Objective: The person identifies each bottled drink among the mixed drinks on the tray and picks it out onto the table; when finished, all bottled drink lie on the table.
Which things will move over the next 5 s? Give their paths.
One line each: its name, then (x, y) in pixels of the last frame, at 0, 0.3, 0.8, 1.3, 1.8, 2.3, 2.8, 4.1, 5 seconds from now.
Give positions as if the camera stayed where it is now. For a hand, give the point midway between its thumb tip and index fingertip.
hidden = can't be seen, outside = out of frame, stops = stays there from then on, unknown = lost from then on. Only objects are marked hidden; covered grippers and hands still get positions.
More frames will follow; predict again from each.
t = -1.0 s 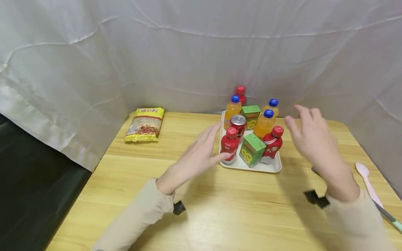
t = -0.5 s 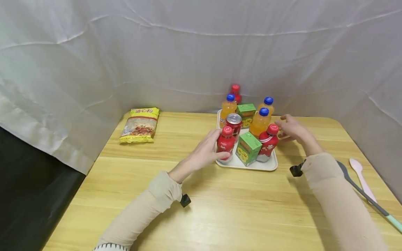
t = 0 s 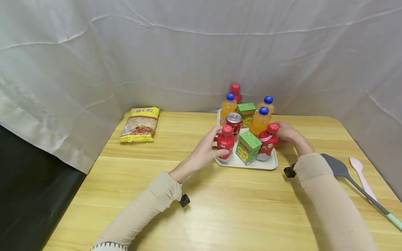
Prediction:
red bottle with red cap: (225, 144) (226, 144) (222, 138) (200, 114) (190, 102) (184, 103) stops
left hand: (229, 140) (229, 140) (225, 131) (203, 109) (192, 98) (186, 98) (183, 99) (227, 107) (225, 106)

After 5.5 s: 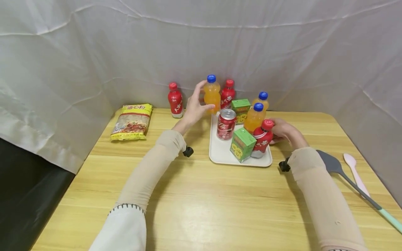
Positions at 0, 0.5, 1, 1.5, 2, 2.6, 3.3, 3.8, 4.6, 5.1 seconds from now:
orange soda bottle with blue cap: (212, 96) (197, 95) (194, 101) stops
red bottle with red cap: (263, 139) (263, 139) (263, 139) (263, 139) (263, 139) (263, 139) (263, 139) (272, 134) (248, 110) (212, 106)
left hand: (212, 93) (198, 93) (195, 98) (195, 99) (227, 90) (265, 129) (265, 135) (276, 129) (249, 101) (212, 99)

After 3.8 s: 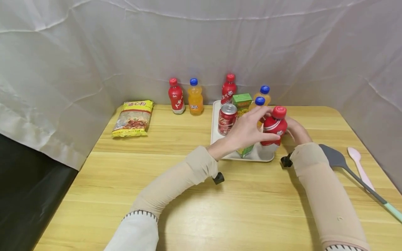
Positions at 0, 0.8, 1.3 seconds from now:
red bottle with red cap: (274, 129) (249, 105) (213, 101)
left hand: (278, 124) (249, 95) (212, 93)

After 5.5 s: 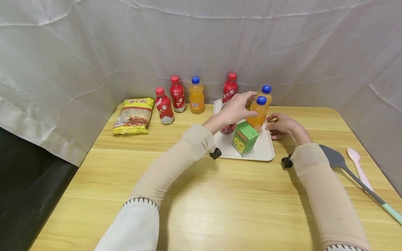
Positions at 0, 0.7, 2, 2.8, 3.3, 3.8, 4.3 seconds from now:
orange soda bottle with blue cap: (257, 114) (258, 114) (276, 102) (216, 93) (192, 98) (183, 103) (182, 107)
left hand: (259, 104) (260, 110) (281, 89) (218, 81) (192, 89) (184, 96) (183, 99)

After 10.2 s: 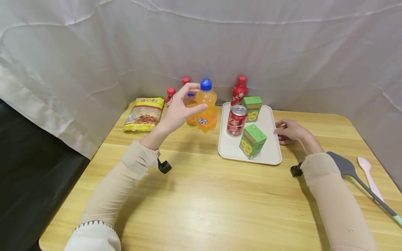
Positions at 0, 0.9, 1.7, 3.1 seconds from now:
left hand: (207, 97) (213, 101) (211, 102) (241, 86)

